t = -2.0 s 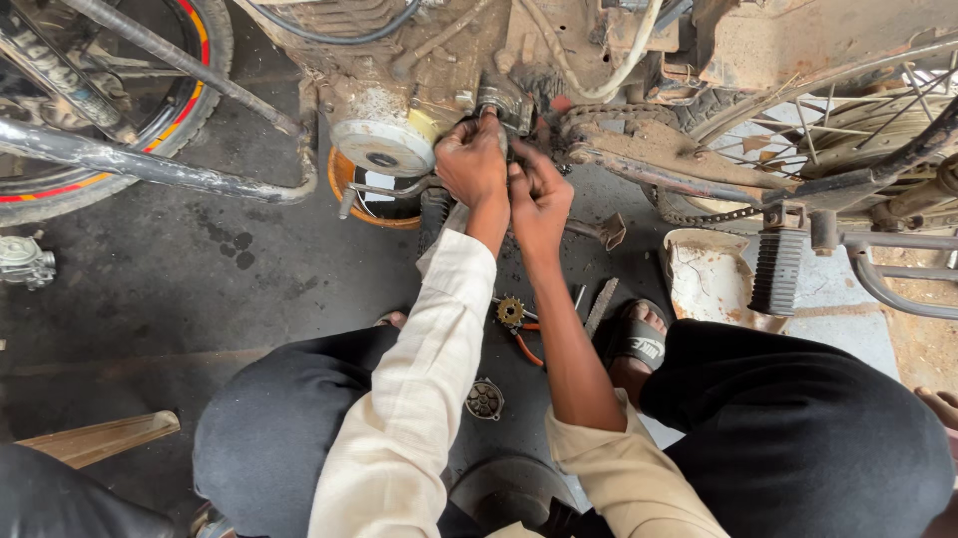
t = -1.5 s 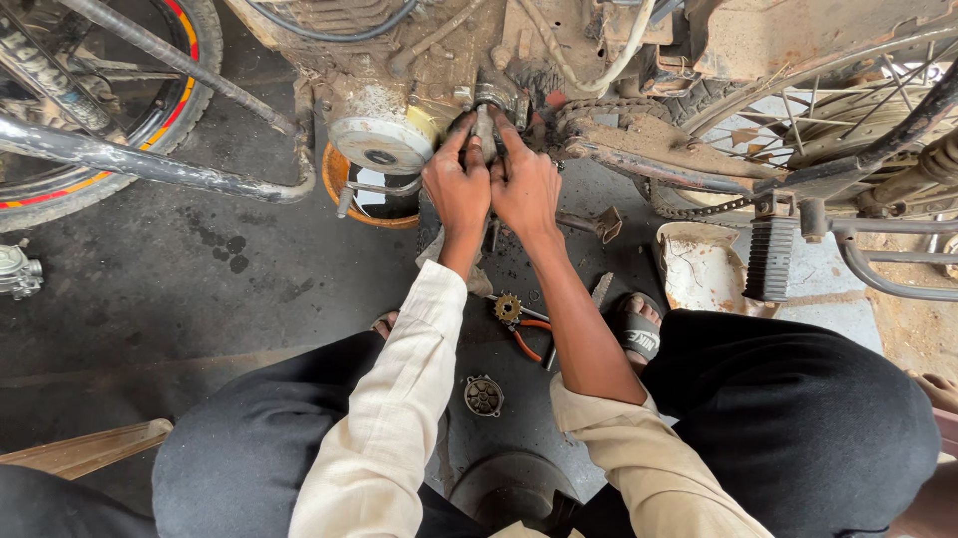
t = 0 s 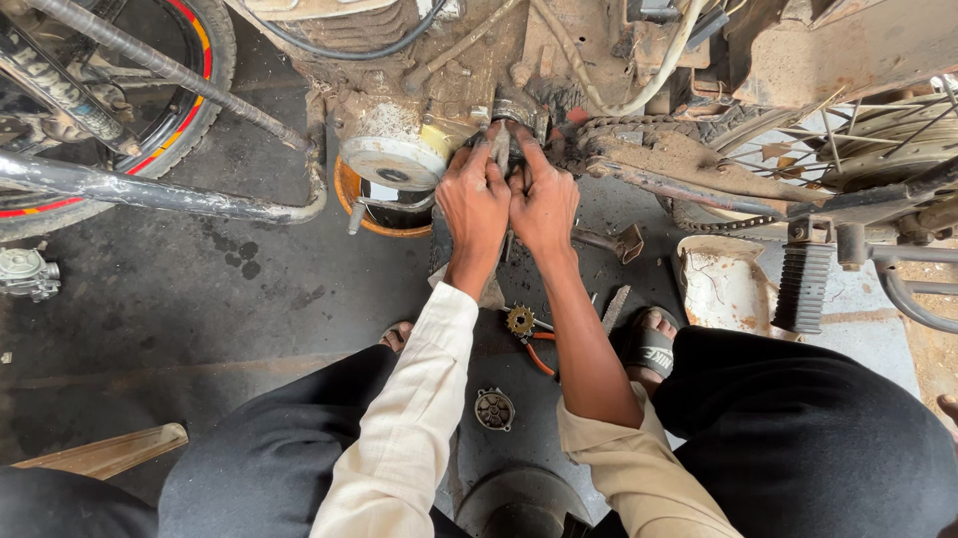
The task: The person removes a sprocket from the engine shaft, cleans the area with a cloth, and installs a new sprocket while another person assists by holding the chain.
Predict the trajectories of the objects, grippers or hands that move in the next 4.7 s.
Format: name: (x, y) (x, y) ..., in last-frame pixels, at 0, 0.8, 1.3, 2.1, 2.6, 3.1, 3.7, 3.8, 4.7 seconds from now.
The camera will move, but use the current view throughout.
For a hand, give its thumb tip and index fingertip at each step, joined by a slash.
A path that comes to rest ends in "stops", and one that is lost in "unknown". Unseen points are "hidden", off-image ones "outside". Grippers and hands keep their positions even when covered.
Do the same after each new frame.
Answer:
dirty grey cloth: (476, 276) (451, 269) (514, 225) (464, 253) (462, 256) (514, 250) (514, 234) (514, 238) (515, 207)
left hand: (487, 166)/(491, 128) (486, 150)/(488, 145) (496, 123)/(505, 152) (515, 125)/(505, 131) (498, 130)/(492, 132) (497, 126)/(512, 143) (496, 125)/(507, 140) (495, 124)/(506, 141) (493, 131)/(493, 136)
right hand: (520, 174)/(517, 123) (519, 174)/(517, 121) (528, 175)/(530, 129) (541, 193)/(529, 162) (534, 194)/(521, 140) (525, 173)/(516, 124) (528, 179)/(517, 116) (527, 181)/(515, 119) (598, 163)/(542, 124)

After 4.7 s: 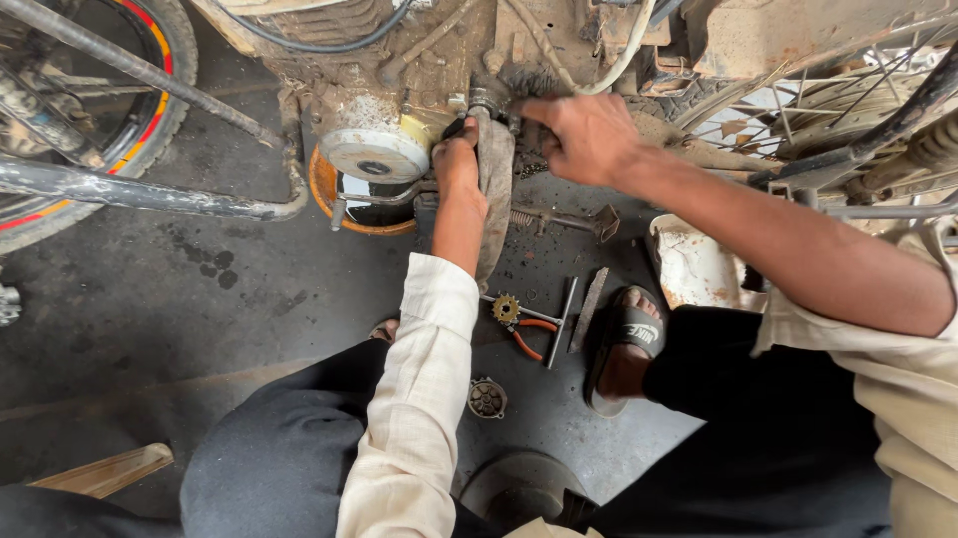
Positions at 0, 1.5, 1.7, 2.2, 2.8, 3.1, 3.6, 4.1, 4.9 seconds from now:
dirty grey cloth: (495, 194) (447, 251) (446, 249) (444, 250) (441, 248) (443, 248) (495, 199) (496, 179) (444, 243)
right hand: (577, 144)/(520, 109) (544, 159)/(502, 117) (536, 159)/(491, 110) (530, 158)/(490, 108) (529, 165)/(492, 110) (528, 160)/(495, 116) (525, 151)/(496, 121) (523, 150)/(502, 137) (525, 149)/(517, 146)

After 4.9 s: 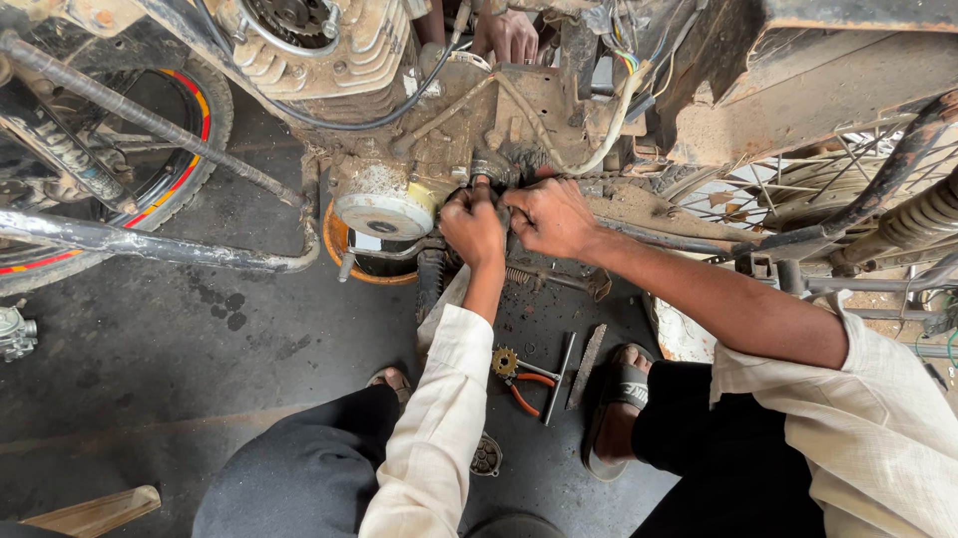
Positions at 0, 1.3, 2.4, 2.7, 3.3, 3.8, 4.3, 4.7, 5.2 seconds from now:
dirty grey cloth: (448, 296) (461, 354) (355, 389) (404, 357) stops
small shiny metal sleeve: (481, 182) (513, 206) (480, 257) (464, 206) (490, 211) (482, 220) (474, 213) (475, 194) (470, 188)
left hand: (481, 179)/(485, 205) (577, 359)/(567, 360) (292, 442)/(296, 428) (388, 347)/(388, 318) (455, 239)/(467, 204) (466, 227)/(477, 199) (462, 229)/(471, 209) (446, 239)/(446, 225) (451, 244)/(459, 206)
right hand: (524, 215)/(517, 213) (522, 218)/(503, 213) (487, 279)/(472, 262) (466, 220)/(461, 199) (499, 220)/(490, 207) (490, 227)/(498, 201) (488, 209)/(482, 207) (486, 193)/(480, 200) (480, 189)/(467, 192)

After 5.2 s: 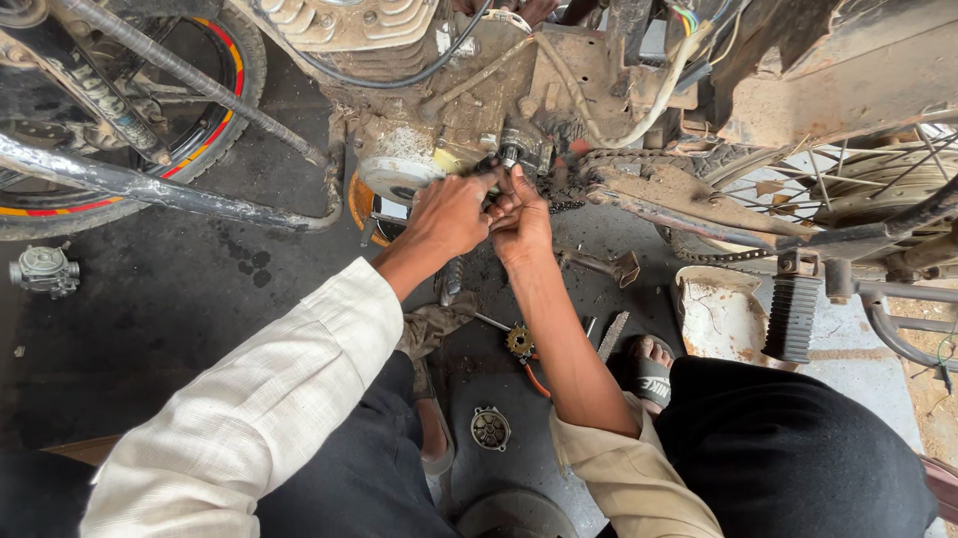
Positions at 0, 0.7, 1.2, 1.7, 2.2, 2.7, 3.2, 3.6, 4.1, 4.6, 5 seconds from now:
small shiny metal sleeve: (509, 161) (512, 160) (513, 159) (518, 147) (522, 136) (516, 149) (518, 156) stops
left hand: (485, 220)/(496, 180) (486, 228)/(494, 181) (507, 178)/(504, 182) (521, 146)/(520, 175) (526, 150)/(534, 165) (503, 153)/(530, 166) (507, 158)/(528, 171) (500, 160)/(526, 174) (507, 177)/(526, 182) (506, 156)/(530, 173) (498, 157)/(523, 171)
right hand: (520, 163)/(506, 165) (520, 170)/(511, 175) (522, 161)/(506, 184) (526, 145)/(542, 169) (713, 393)/(719, 395) (562, 285)/(552, 285) (551, 327)/(540, 310) (541, 326)/(532, 310) (550, 303)/(548, 294) (559, 289)/(551, 266) (558, 291)/(550, 273)

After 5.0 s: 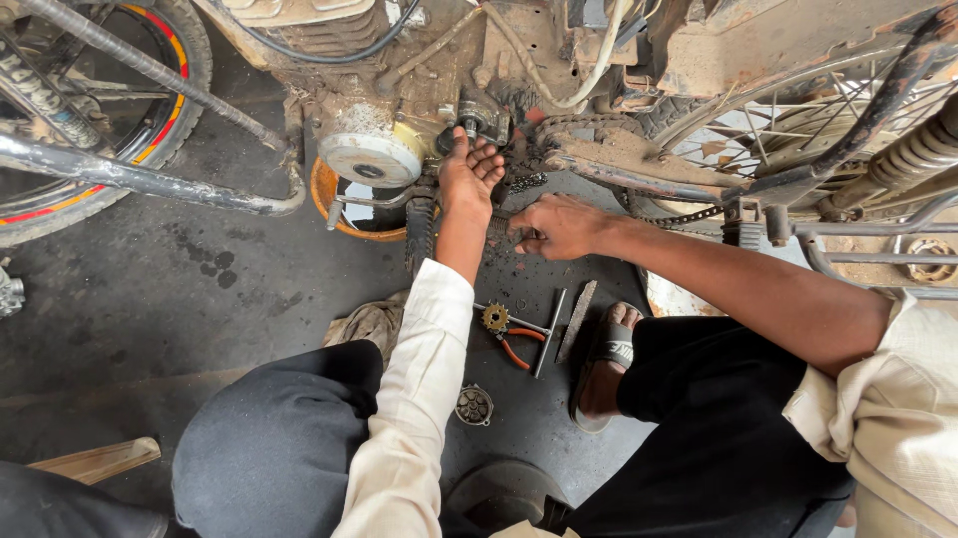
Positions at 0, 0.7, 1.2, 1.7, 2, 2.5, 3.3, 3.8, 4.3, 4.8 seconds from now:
dirty grey cloth: (368, 324) (368, 324) (368, 324) (368, 324) (368, 324) (368, 324) (371, 331) (378, 333) (435, 329) (445, 303)
left hand: (455, 130)/(480, 143) (460, 120)/(485, 137) (464, 128)/(479, 133) (463, 124)/(478, 134) (469, 125)/(481, 147) (468, 298)/(465, 274) (432, 331)/(434, 317) (407, 322)/(406, 323) (462, 278)/(451, 290) (475, 291)/(466, 275)
right hand: (524, 253)/(515, 237) (501, 259)/(497, 247) (507, 262)/(498, 248) (508, 262)/(494, 248) (513, 252)/(510, 247) (527, 316)/(537, 305) (497, 331)/(504, 301) (499, 327)/(506, 303) (489, 325)/(492, 316) (475, 269)/(452, 271)

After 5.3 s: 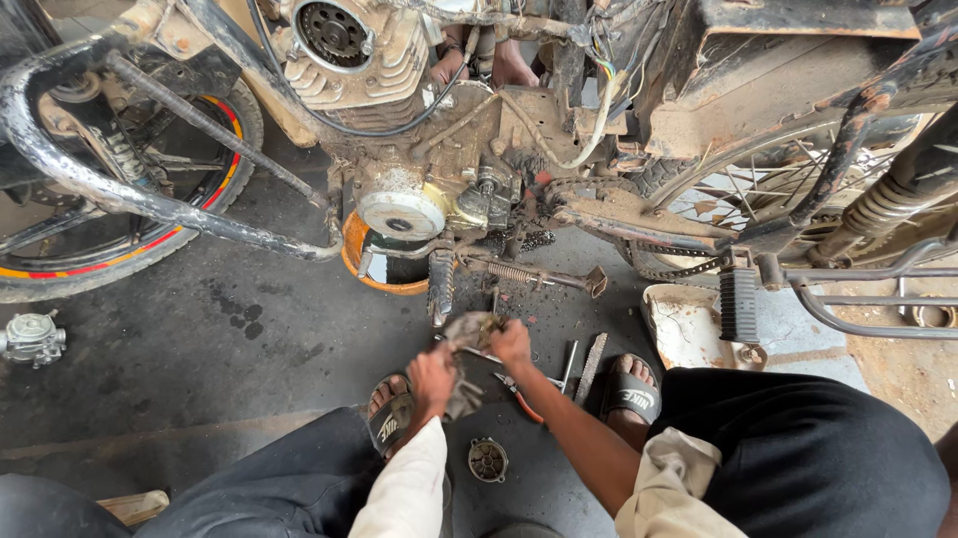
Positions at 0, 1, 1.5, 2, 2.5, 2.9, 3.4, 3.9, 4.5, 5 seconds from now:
dirty grey cloth: (465, 351) (384, 356) (384, 356) hidden hidden hidden hidden hidden hidden hidden
small brass-coloured sprocket: hidden (492, 263) (512, 228) (559, 276) (562, 285) (558, 275) (561, 279) (582, 207) (585, 168) (586, 167)
greasy drive chain: (573, 181) (573, 181) (573, 181) (569, 175) (570, 180) (571, 174) (570, 175) (569, 179) (552, 176) (552, 179)
left hand: (445, 355)/(450, 345) (533, 364)/(532, 354) (476, 271)/(476, 257) (536, 204)/(534, 185) (544, 196)/(545, 177) (542, 193)/(544, 167) (540, 188)/(540, 167) (538, 187)/(534, 174) (538, 187)/(534, 178) (539, 192)/(536, 185)
right hand: (493, 330)/(493, 331) (497, 261)/(492, 268) (528, 233)/(520, 229) (576, 282)/(565, 272) (581, 291)/(564, 282) (585, 278)/(565, 271) (573, 284)/(568, 275) (592, 218)/(584, 211) (602, 172)/(602, 160) (597, 167)/(603, 168)

